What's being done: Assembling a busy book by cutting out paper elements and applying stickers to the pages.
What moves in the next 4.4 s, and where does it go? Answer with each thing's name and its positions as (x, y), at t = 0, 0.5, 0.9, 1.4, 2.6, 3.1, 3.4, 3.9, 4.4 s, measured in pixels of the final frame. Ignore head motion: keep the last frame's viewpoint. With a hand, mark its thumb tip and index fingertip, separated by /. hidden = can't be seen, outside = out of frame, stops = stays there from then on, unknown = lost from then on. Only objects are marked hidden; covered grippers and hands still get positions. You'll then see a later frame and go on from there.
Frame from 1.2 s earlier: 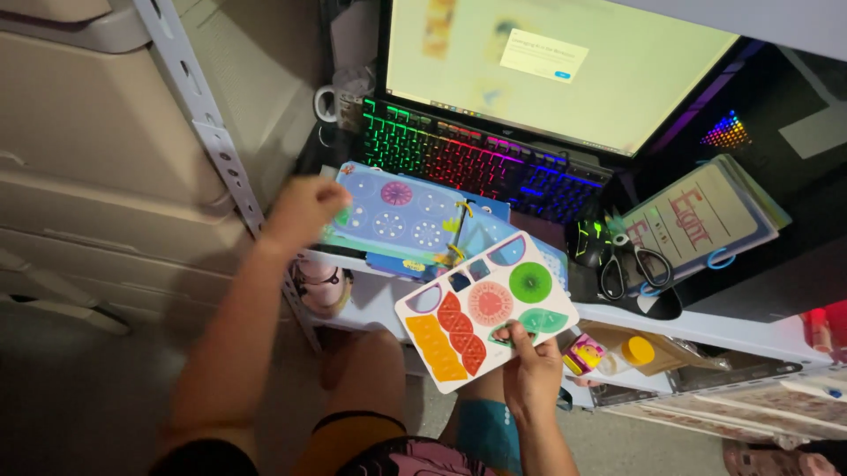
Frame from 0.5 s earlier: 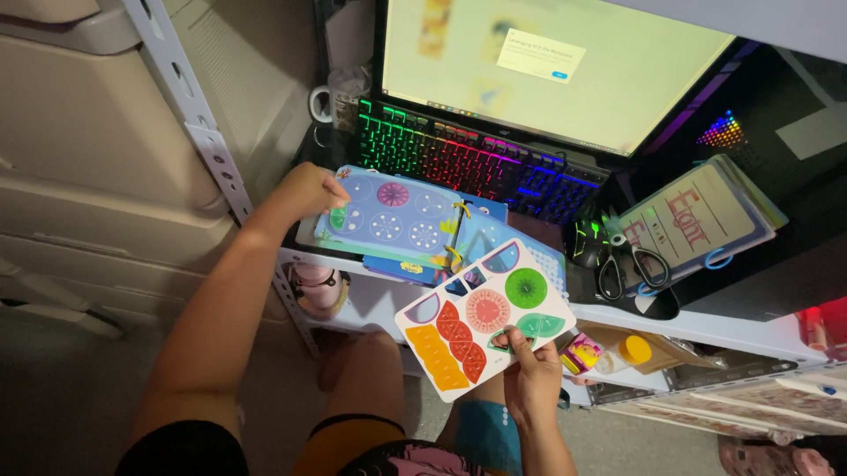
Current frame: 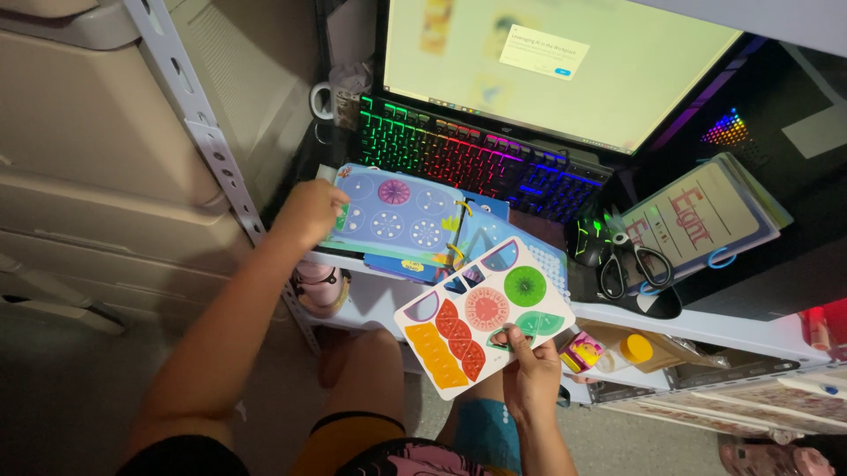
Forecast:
white sheet of fruit stickers: (483, 317) (483, 317) (476, 315) (465, 313) (454, 317) (452, 338) (437, 346) (434, 328) (468, 352)
small green fruit sticker: hidden hidden hidden hidden hidden hidden hidden (463, 334) (367, 209)
left hand: (334, 215)/(344, 205) (356, 246)/(347, 221) (363, 254)/(351, 223) (353, 258)/(348, 226) (345, 233)/(355, 219) (434, 333)/(426, 273) (474, 341)/(477, 309) (455, 337)/(460, 329) (363, 210)/(375, 203)
right hand: (519, 331)/(518, 326) (517, 331)/(519, 324) (510, 327)/(509, 321) (503, 323)/(501, 315) (491, 323)/(491, 316) (501, 324)/(494, 310) (484, 328)/(477, 312) (479, 327)/(468, 316) (524, 316)/(513, 309)

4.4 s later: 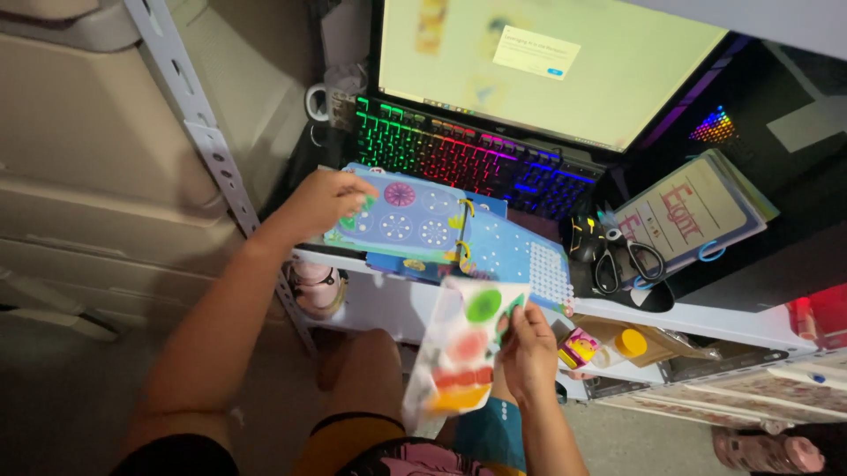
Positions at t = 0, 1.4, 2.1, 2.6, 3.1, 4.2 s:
left hand: (360, 206)/(372, 200) (331, 310)/(344, 301) (353, 217)/(358, 206) (351, 222)/(356, 223) (348, 226)/(360, 225) (122, 385)/(123, 375)
right hand: (520, 310)/(509, 303) (387, 205)/(384, 207) (380, 203)/(378, 206) (381, 212)/(378, 217) (378, 215)/(376, 222) (406, 334)/(407, 338)

